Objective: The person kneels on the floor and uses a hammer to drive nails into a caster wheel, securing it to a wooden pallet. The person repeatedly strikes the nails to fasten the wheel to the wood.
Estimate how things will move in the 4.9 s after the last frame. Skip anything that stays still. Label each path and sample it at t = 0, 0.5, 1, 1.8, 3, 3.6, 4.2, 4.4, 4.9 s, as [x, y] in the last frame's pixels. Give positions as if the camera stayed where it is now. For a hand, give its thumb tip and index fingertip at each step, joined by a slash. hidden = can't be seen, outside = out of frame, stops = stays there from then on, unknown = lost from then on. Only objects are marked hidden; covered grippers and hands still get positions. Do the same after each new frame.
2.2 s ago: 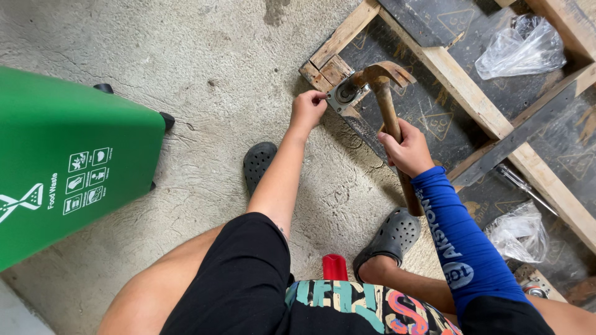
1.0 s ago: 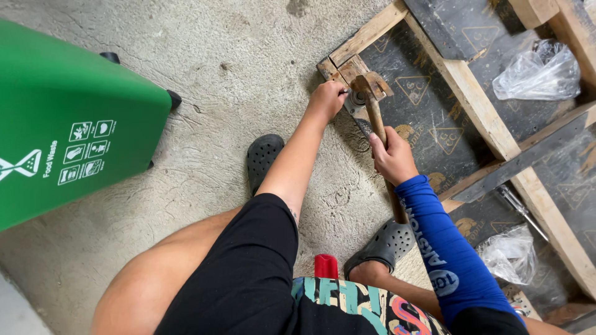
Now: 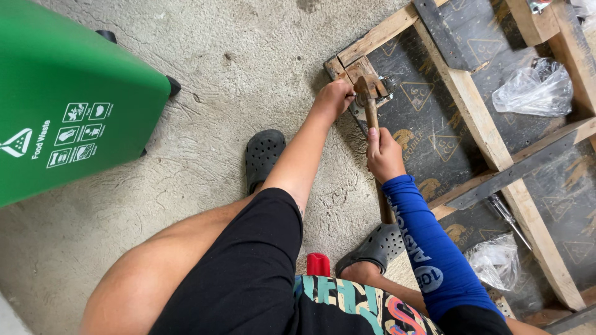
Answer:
claw hammer with wooden handle: [372, 123] [372, 121] [373, 121] [369, 123] [372, 138] [383, 108] [413, 96] [371, 128] [384, 136]
left hand: [352, 99]/[354, 95] [352, 98]/[354, 92] [352, 102]/[350, 91] [345, 142]/[354, 110] [238, 159]/[245, 143] [275, 153]/[281, 140] [275, 155]/[280, 142] [277, 152]/[283, 140] [278, 151]/[282, 140]
right hand: [373, 130]/[371, 140] [372, 130]/[372, 141] [373, 129]/[372, 140] [370, 128]/[371, 137] [364, 139]/[365, 154] [382, 119]/[374, 131] [403, 123]/[392, 132] [367, 129]/[369, 142] [374, 143]/[369, 149]

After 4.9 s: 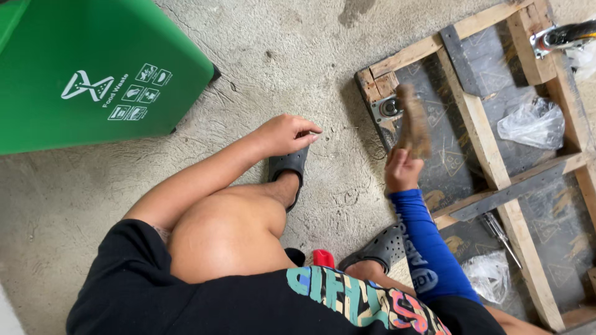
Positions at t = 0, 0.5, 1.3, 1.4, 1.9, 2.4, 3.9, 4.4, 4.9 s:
claw hammer with wooden handle: [408, 141] [385, 147] [376, 144] [371, 145] [387, 166] [392, 157] [420, 116] [435, 100] [433, 107]
right hand: [399, 146]/[391, 153] [382, 152]/[396, 158] [368, 147]/[382, 154] [365, 148]/[379, 153] [381, 168]/[395, 172] [385, 158]/[398, 158] [399, 139]/[406, 127] [402, 122]/[423, 115] [402, 125]/[425, 116]

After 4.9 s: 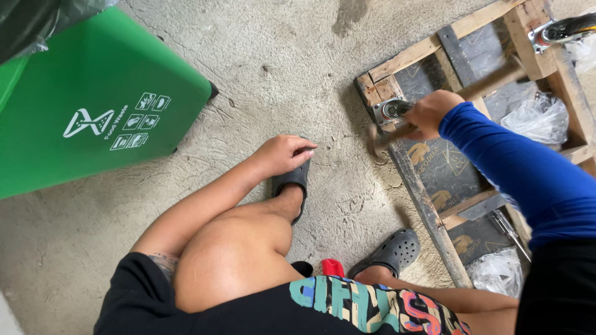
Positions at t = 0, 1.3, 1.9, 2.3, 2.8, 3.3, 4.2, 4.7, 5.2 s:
claw hammer with wooden handle: [433, 112] [391, 143] [381, 149] [384, 149] [382, 140] [380, 145] [397, 135] [445, 117] [420, 140]
left hand: [312, 155]/[316, 146] [307, 157]/[311, 148] [305, 158]/[310, 150] [308, 157]/[313, 149] [311, 156]/[315, 147] [310, 161]/[315, 152] [308, 161]/[312, 152] [314, 155]/[319, 139] [362, 134]/[353, 122]
right hand: [402, 131]/[425, 121] [373, 169]/[378, 171] [373, 168]/[375, 173] [372, 172]/[374, 176] [373, 161]/[375, 167] [371, 172]/[373, 175] [383, 162]/[384, 166] [425, 133]/[429, 140] [413, 146]/[410, 157]

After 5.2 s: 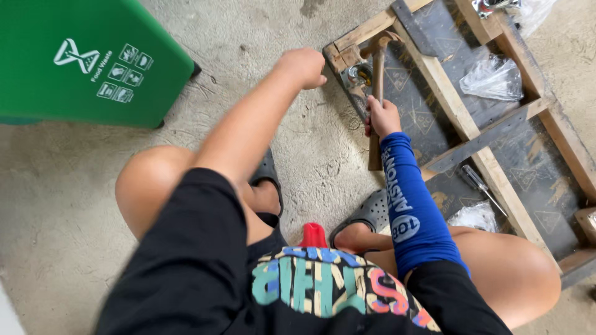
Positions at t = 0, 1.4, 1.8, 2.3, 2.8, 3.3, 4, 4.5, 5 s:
claw hammer with wooden handle: [377, 91] [361, 71] [353, 43] [339, 42] [324, 63] [324, 69] [323, 76] [321, 80] [314, 79]
left hand: [321, 83]/[313, 75] [369, 63]/[377, 75] [353, 46]/[366, 50] [284, 65]/[299, 69] [244, 68]/[270, 51] [250, 90]/[269, 77] [258, 82]/[267, 85] [260, 83]/[264, 87] [255, 76]/[257, 82]
right hand: [371, 97]/[371, 109] [356, 76]/[357, 79] [316, 71]/[314, 55] [299, 56]/[307, 49] [281, 65]/[287, 67] [283, 82]/[289, 83] [279, 82]/[282, 75] [356, 115]/[370, 117] [355, 117]/[370, 117]

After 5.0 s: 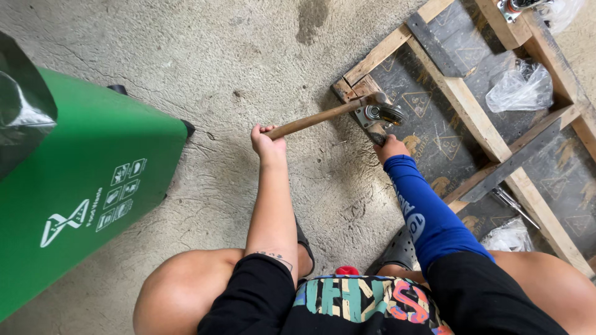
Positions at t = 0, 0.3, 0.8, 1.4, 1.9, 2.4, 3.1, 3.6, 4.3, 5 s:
claw hammer with wooden handle: [324, 116] [332, 85] [343, 150] [379, 140] [383, 126] [375, 135] [386, 117] [371, 113] [348, 109] [340, 115]
left hand: [256, 123]/[260, 130] [282, 69]/[272, 63] [220, 55]/[250, 41] [245, 58]/[270, 50] [239, 59]/[263, 52] [239, 60]/[263, 53] [353, 59]/[348, 65] [360, 83]/[386, 80] [304, 101]/[310, 123] [296, 115]/[298, 130]
right hand: [372, 145]/[388, 142] [372, 79]/[341, 86] [344, 176]/[350, 176] [371, 164]/[371, 165] [372, 156]/[370, 158] [366, 157]/[367, 162] [381, 136]/[388, 129] [354, 142]/[354, 101] [294, 147]/[299, 143] [283, 149]/[290, 147]

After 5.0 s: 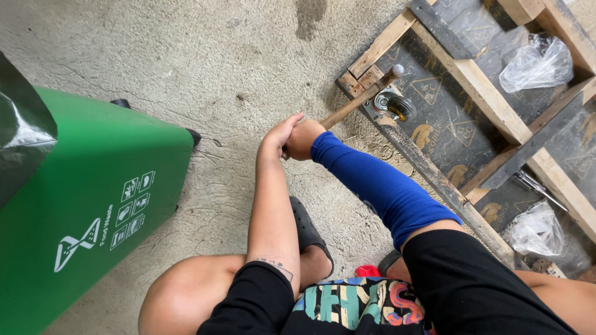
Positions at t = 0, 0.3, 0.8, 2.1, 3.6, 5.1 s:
claw hammer with wooden handle: [346, 109] [345, 110] [338, 114] [386, 139] [404, 110] [403, 111]
left hand: [302, 113]/[304, 129] [302, 121]/[306, 133] [296, 122]/[301, 131] [366, 120]/[362, 142] [270, 97]/[299, 108] [265, 99]/[296, 109]
right hand: [291, 149]/[298, 146] [289, 153]/[295, 151] [287, 156]/[291, 153] [388, 158]/[389, 171] [407, 141]/[401, 156] [411, 133]/[404, 151]

